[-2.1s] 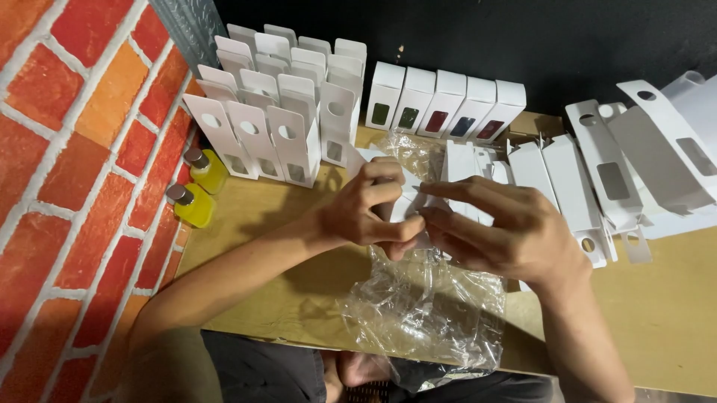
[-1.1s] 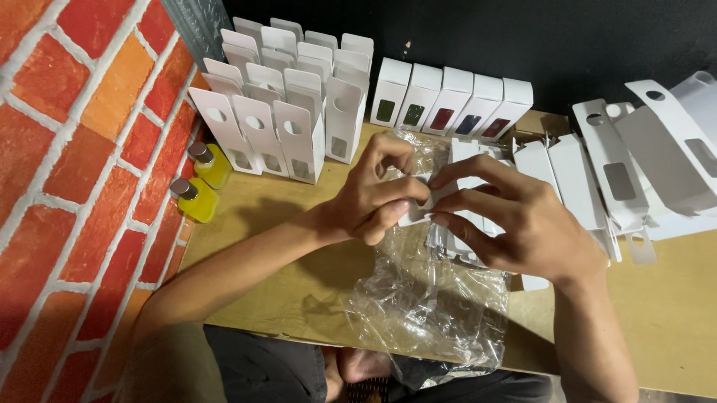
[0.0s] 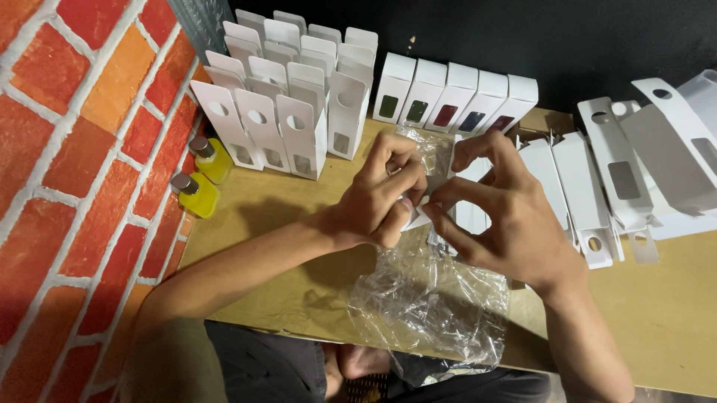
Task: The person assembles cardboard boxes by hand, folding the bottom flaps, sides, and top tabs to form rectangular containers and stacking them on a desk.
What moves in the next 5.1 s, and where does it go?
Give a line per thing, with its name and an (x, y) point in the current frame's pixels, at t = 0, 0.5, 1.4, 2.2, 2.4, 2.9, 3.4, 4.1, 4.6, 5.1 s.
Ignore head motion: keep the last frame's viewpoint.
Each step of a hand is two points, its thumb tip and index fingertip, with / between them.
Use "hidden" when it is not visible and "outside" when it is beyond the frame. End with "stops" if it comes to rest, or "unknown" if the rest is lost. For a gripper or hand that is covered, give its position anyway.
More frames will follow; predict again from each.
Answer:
white cardboard window box: (426, 201) (429, 205) (423, 215) (419, 212) (419, 212) (419, 206) (426, 196) (428, 191) (431, 188) (425, 193)
left hand: (406, 195)/(407, 200) (408, 203)/(409, 204) (401, 209)/(407, 208) (399, 203)/(403, 205) (401, 203)/(404, 207) (400, 195)/(400, 200) (408, 194)/(421, 171) (411, 201)/(406, 195) (414, 212)/(417, 180) (427, 209)/(424, 178)
right hand: (427, 215)/(428, 207) (423, 220)/(425, 203) (421, 220)/(414, 201) (426, 217)/(414, 196) (426, 216)/(417, 202) (434, 218)/(425, 188) (455, 191)/(437, 165) (453, 193)/(438, 174) (467, 187)/(451, 165) (452, 176)/(432, 157)

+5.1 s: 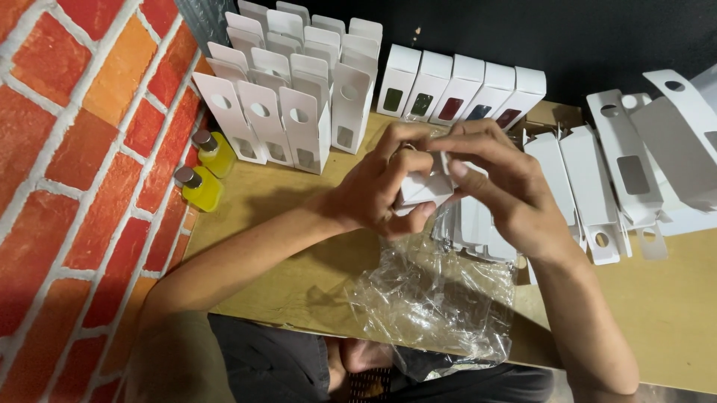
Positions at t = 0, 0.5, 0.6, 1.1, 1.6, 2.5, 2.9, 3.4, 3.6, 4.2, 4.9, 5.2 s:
left hand: (429, 202)/(425, 171) (429, 213)/(419, 177) (434, 214)/(424, 182) (439, 217)/(429, 191) (429, 216)/(421, 190) (423, 217)/(420, 193) (420, 217)/(420, 191) (432, 214)/(444, 150) (449, 222)/(433, 156) (446, 201)/(435, 161) stops
right hand: (454, 168)/(434, 149) (428, 196)/(432, 165) (429, 198)/(433, 167) (444, 187)/(436, 174) (443, 183)/(431, 173) (436, 195)/(425, 171) (433, 188)/(427, 169) (440, 196)/(445, 142) (431, 208)/(439, 172) (433, 214)/(439, 175) (435, 202)/(435, 176) (442, 193)/(438, 180)

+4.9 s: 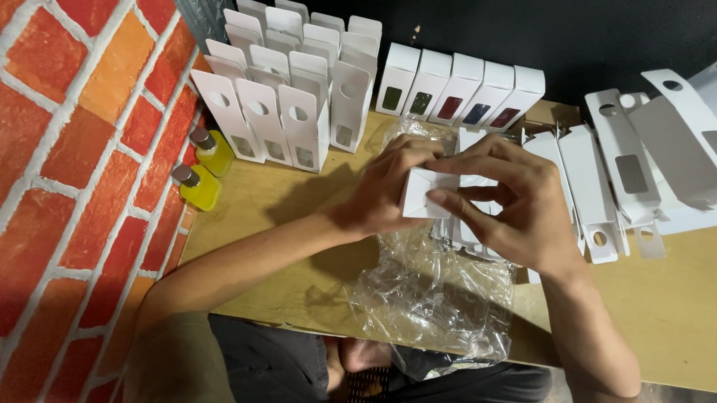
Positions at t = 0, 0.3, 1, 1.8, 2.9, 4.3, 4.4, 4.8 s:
left hand: (445, 202)/(432, 160) (446, 206)/(436, 159) (445, 201)/(432, 161) (451, 215)/(433, 165) (450, 215)/(436, 163) (445, 231)/(447, 155) (443, 217)/(443, 160) (447, 222)/(447, 150)
right hand: (435, 201)/(435, 176) (442, 193)/(438, 179) (432, 212)/(436, 170) (443, 188)/(438, 176) (442, 184)/(442, 172) (434, 237)/(439, 150) (431, 246)/(434, 144) (429, 231)/(435, 144)

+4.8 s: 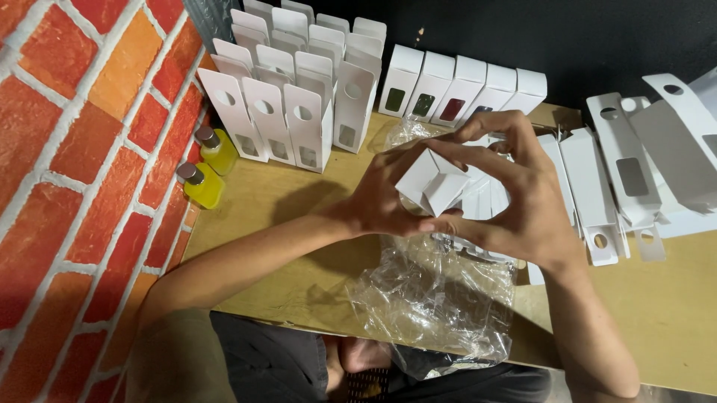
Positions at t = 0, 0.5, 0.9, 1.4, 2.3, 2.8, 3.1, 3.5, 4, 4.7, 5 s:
white cardboard window box: (431, 184) (428, 180) (426, 179) (426, 185) (420, 188) (429, 172) (436, 167) (439, 162) (437, 159) (436, 158) (433, 163)
left hand: (453, 221)/(453, 150) (450, 212)/(451, 158) (445, 216)/(445, 141) (445, 213)/(446, 151) (429, 165)/(432, 174) (453, 154)/(443, 157) (442, 143)/(438, 144) (439, 157)/(423, 155) (426, 155)/(419, 167) (428, 155)/(424, 167) (433, 153)/(425, 166)
right hand: (435, 230)/(443, 144) (435, 215)/(441, 140) (437, 209)/(442, 166) (444, 201)/(446, 170) (421, 165)/(436, 165) (440, 149)/(434, 159) (429, 175)/(436, 166) (425, 166)/(442, 176) (427, 163)/(442, 169) (424, 167)/(441, 169) (424, 170)/(436, 169)

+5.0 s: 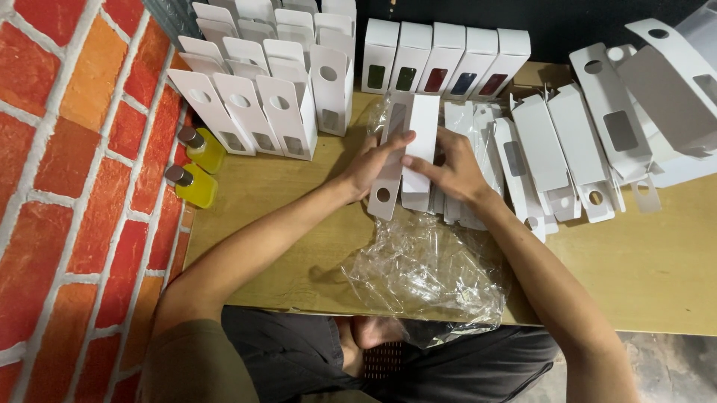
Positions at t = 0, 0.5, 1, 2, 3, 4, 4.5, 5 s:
white cardboard window box: (409, 148) (408, 148) (408, 149) (407, 149) (407, 156) (437, 117) (427, 114) (429, 117)
left hand: (407, 137)/(402, 151) (409, 139)/(404, 155) (415, 139)/(414, 156) (398, 124)/(407, 118) (403, 123)/(408, 131) (397, 131)/(405, 140) (404, 133)/(405, 123) (410, 138)/(408, 119)
right hand: (399, 157)/(414, 153) (408, 152)/(417, 157) (410, 153)/(418, 161) (417, 143)/(414, 144) (421, 138)/(415, 156) (405, 155)/(453, 100) (411, 137)/(424, 113) (412, 142)/(423, 106)

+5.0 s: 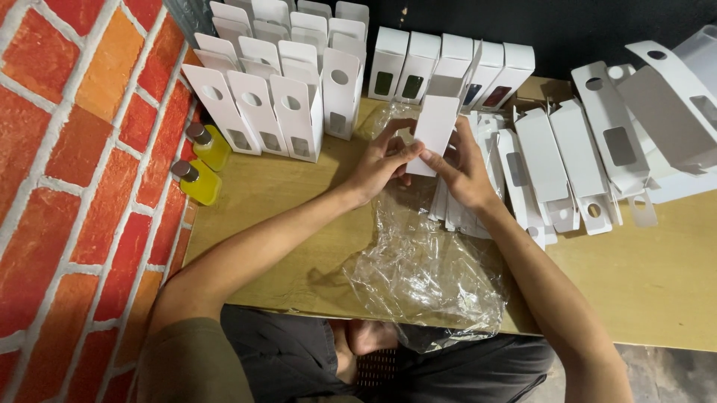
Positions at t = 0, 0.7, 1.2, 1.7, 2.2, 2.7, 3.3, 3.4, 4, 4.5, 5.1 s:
white cardboard window box: (438, 127) (440, 118) (437, 120) (459, 106) (423, 107) (397, 106) (382, 120) (385, 118) (393, 118) (391, 119) (359, 124)
left hand: (419, 146)/(417, 127) (420, 139)/(408, 123) (419, 145)/(409, 131) (425, 205)/(399, 211) (420, 232)/(403, 228) (425, 234)/(402, 232) (422, 232)/(402, 231) (423, 232)/(402, 230) (426, 232)/(402, 230) (425, 234)/(401, 231) (425, 238)/(416, 235)
right hand: (422, 149)/(433, 116) (416, 153)/(427, 116) (425, 157)/(430, 119) (436, 151)/(453, 106) (407, 156)/(415, 109) (393, 151)/(391, 103) (373, 153)/(388, 118) (376, 154)/(387, 115) (394, 152)/(389, 108) (377, 157)/(395, 112) (347, 159)/(370, 112)

